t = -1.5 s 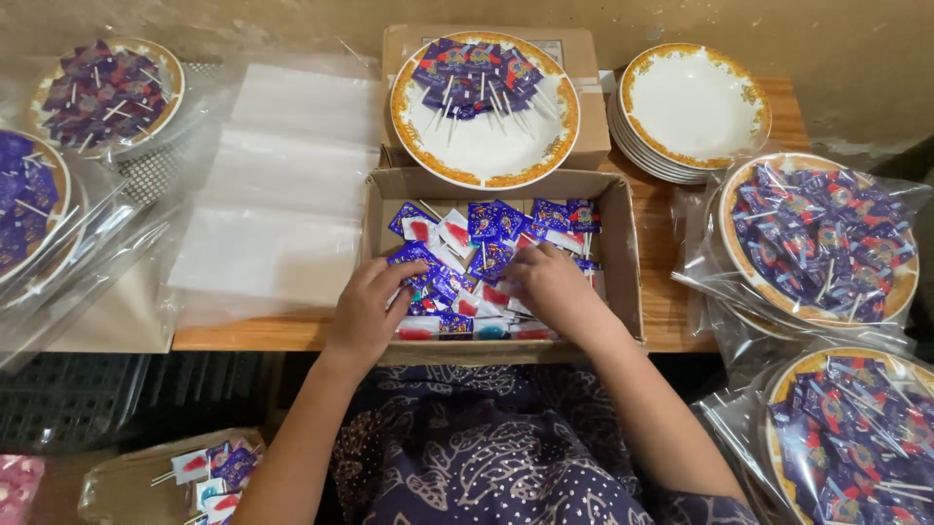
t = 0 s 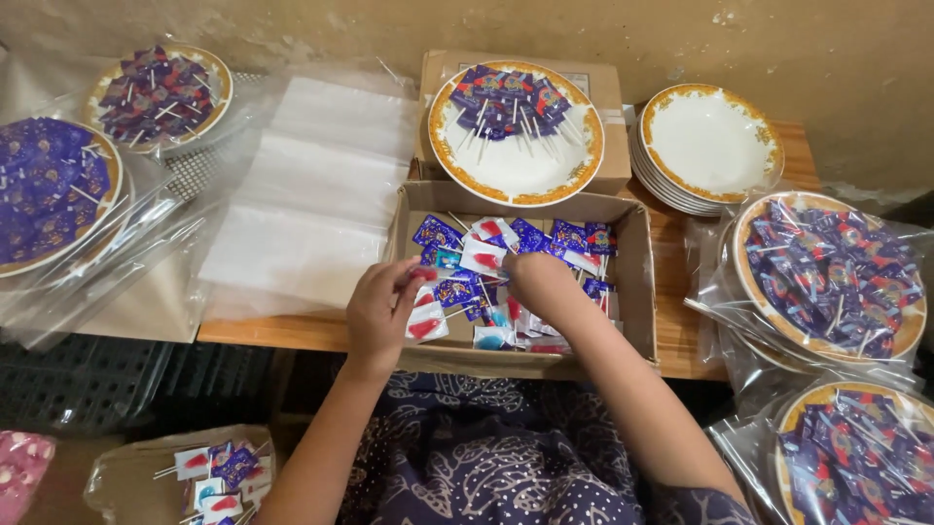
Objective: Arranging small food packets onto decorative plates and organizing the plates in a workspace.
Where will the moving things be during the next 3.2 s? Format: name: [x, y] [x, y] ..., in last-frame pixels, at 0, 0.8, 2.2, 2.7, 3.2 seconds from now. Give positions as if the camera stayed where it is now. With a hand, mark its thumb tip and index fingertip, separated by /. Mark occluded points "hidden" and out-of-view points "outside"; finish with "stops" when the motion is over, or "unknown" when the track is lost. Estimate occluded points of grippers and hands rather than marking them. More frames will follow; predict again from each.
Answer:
blue-wrapped lollipop packet: [425, 274] [524, 155] [516, 160] [507, 230] hidden
left hand: [427, 277]/[424, 262] [514, 167]/[520, 160] [542, 225]/[537, 182] [507, 251]/[524, 238] [483, 294]/[496, 283]
right hand: [520, 287]/[512, 277] [535, 298]/[538, 286] [576, 257]/[575, 241] [584, 259]/[586, 243] [592, 259]/[594, 245]

